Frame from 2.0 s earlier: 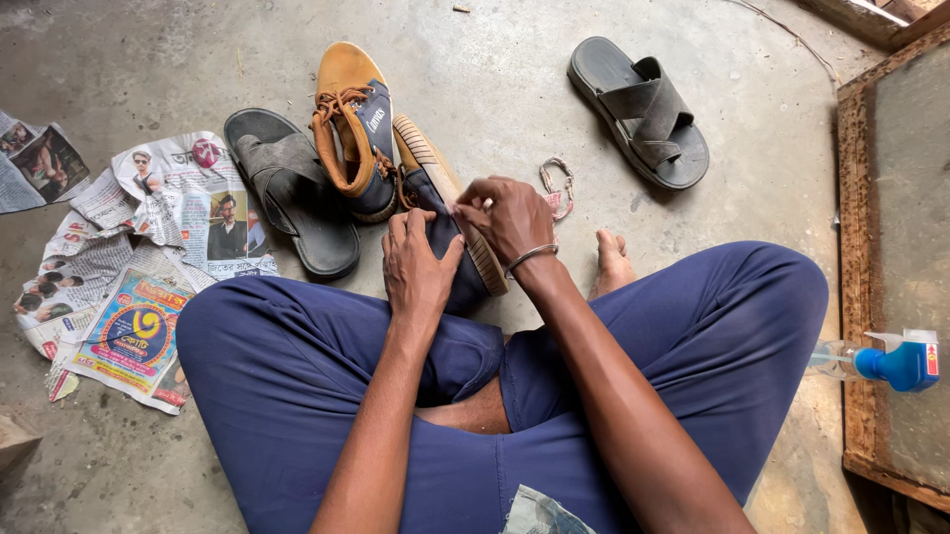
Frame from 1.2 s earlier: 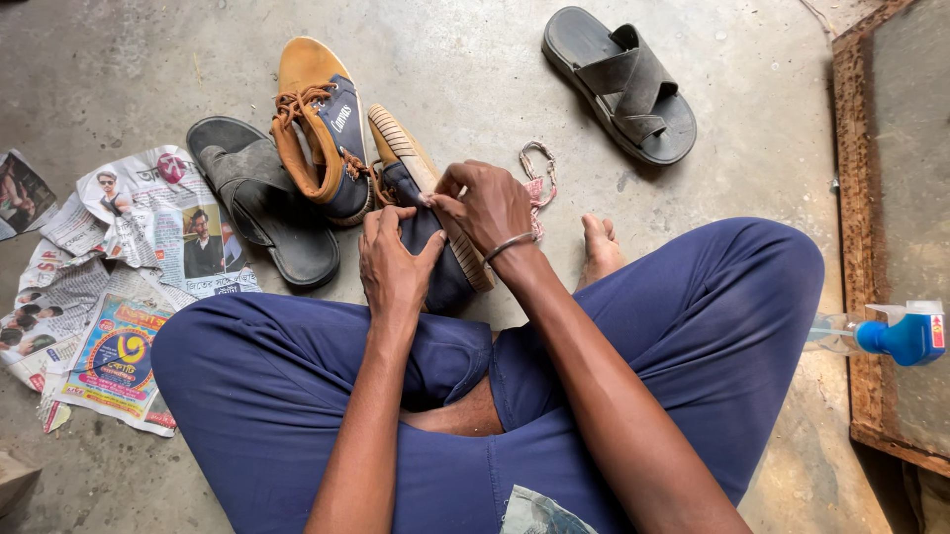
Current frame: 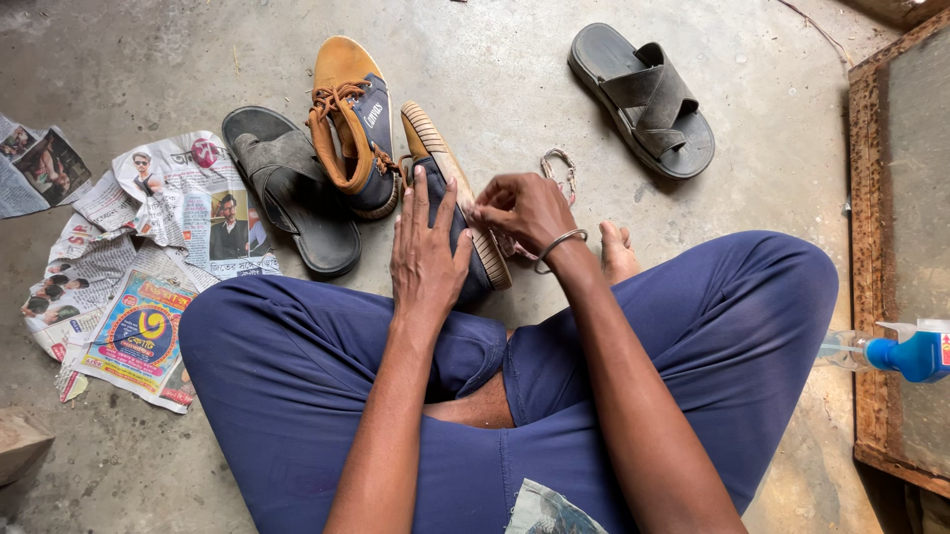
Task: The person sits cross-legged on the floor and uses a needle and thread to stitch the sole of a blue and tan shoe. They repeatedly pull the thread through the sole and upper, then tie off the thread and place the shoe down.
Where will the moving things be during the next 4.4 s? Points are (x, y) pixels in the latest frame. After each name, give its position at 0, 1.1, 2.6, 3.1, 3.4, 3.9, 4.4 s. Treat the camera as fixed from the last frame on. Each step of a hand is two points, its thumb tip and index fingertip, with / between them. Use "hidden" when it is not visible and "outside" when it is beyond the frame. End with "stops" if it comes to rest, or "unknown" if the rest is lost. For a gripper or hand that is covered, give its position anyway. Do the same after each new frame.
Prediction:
red and white cloth strip: (512, 245) (557, 204) (512, 246) (514, 243) (508, 235) (554, 193) (556, 194)
right hand: (474, 212)/(483, 205) (462, 196)/(471, 192) (484, 244)/(493, 233) (485, 219)/(498, 226) (473, 190)/(481, 187) (465, 202)/(467, 192) (463, 198)/(470, 187)

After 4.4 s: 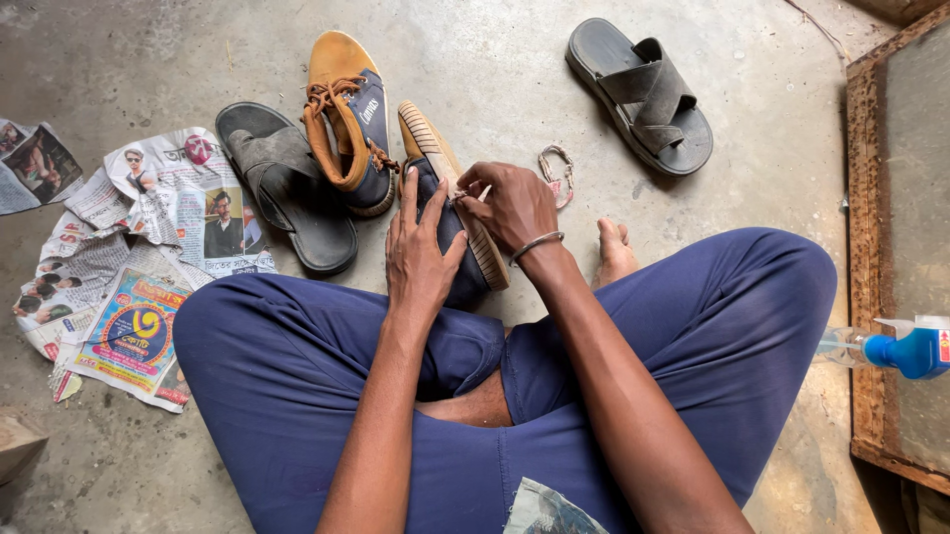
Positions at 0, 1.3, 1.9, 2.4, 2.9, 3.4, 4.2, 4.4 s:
red and white cloth strip: (551, 191) (497, 228) (548, 195) stops
right hand: (458, 196)/(464, 186) (469, 180)/(483, 181) (460, 197)/(474, 194) (471, 184)/(485, 184) (466, 193)/(478, 192) (459, 191)/(474, 191) (466, 192)/(479, 194) (460, 200)/(471, 199)

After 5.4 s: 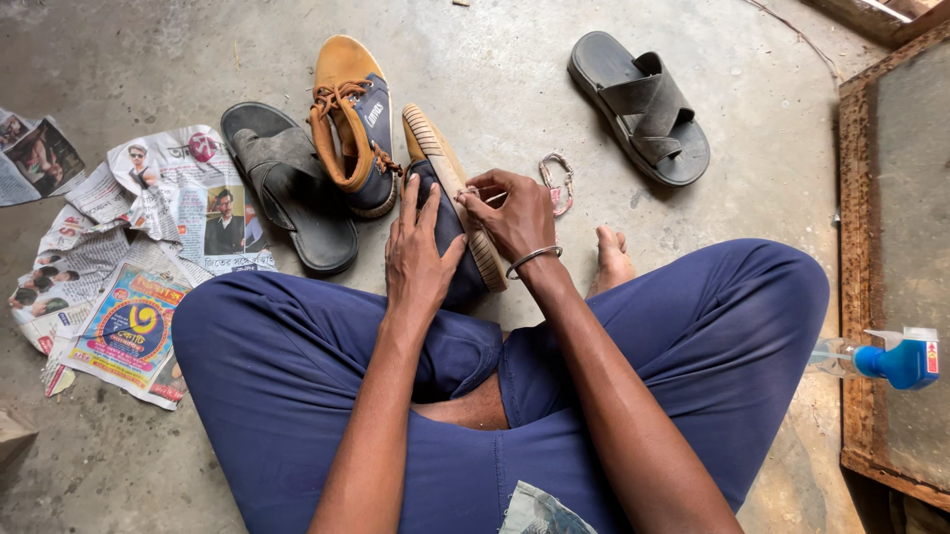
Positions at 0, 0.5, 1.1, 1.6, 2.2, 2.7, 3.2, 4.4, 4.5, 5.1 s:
right hand: (462, 196)/(472, 186) (465, 186)/(476, 189) (459, 193)/(470, 189) (479, 181)/(493, 194) (453, 194)/(476, 188) (462, 194)/(474, 194) (460, 184)/(475, 183) (456, 197)/(466, 194) (456, 198)/(462, 193) (457, 189)/(469, 185)

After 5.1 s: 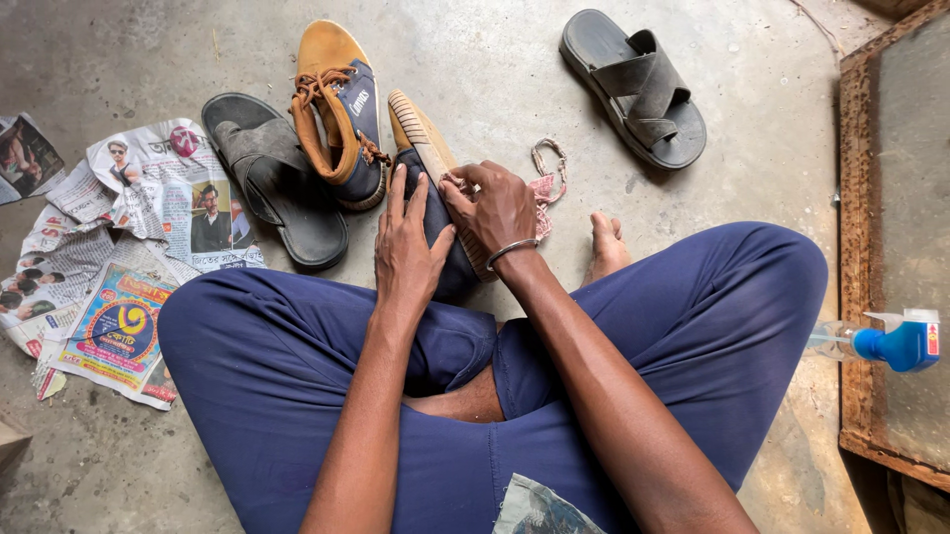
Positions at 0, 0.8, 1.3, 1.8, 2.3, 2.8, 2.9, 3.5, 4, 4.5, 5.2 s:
red and white cloth strip: (542, 197) (541, 197) (542, 194) (541, 195) (544, 196) (541, 196) (542, 196) (543, 195) (544, 196) (506, 230) (543, 188)
right hand: (448, 181)/(459, 176) (442, 187)/(458, 178) (451, 183)/(462, 180) (444, 184)/(453, 185) (463, 176)/(471, 179) (449, 178)/(462, 179) (459, 176)/(470, 178) (446, 191)/(458, 188) (450, 187)/(459, 189) (490, 190)/(496, 191) (456, 187)/(463, 190)

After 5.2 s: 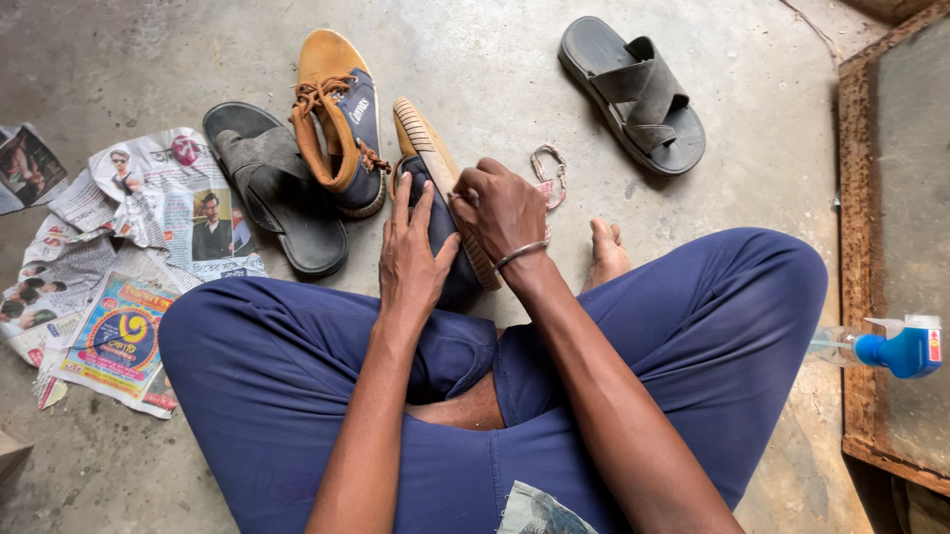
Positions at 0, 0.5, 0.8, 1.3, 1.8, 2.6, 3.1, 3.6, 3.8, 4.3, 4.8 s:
red and white cloth strip: (545, 194) (545, 192) (546, 193) (501, 235) (543, 193) (510, 231) (505, 243) (507, 243) (545, 192) (507, 232) (505, 233)
right hand: (457, 194)/(464, 196) (450, 205)/(459, 201) (453, 200)/(460, 198) (474, 182)/(485, 182) (455, 202)/(462, 202) (501, 175)/(503, 178) (473, 220)/(478, 214) (478, 231)/(476, 221) (456, 198)/(455, 184) (475, 178)/(470, 178) (475, 177)/(462, 173)

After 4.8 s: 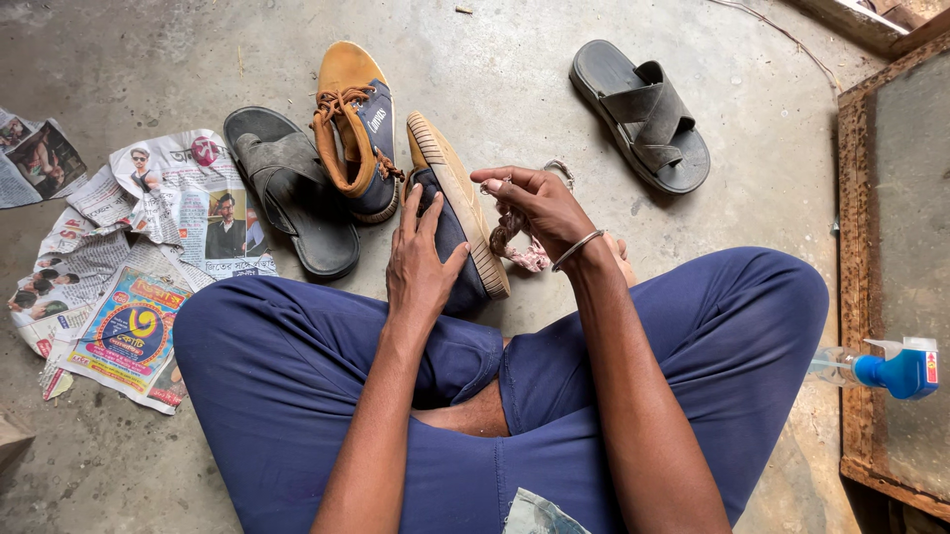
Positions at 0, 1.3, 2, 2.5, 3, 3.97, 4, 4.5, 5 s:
red and white cloth strip: (515, 240) (517, 260) (551, 206) stops
right hand: (489, 185)/(476, 180) (480, 214)/(480, 206) (463, 210)/(477, 201) (461, 201)/(470, 197) (465, 201)/(466, 197) (473, 195)/(481, 193) (476, 193)/(483, 191) (458, 200)/(480, 189) (463, 199)/(467, 197)

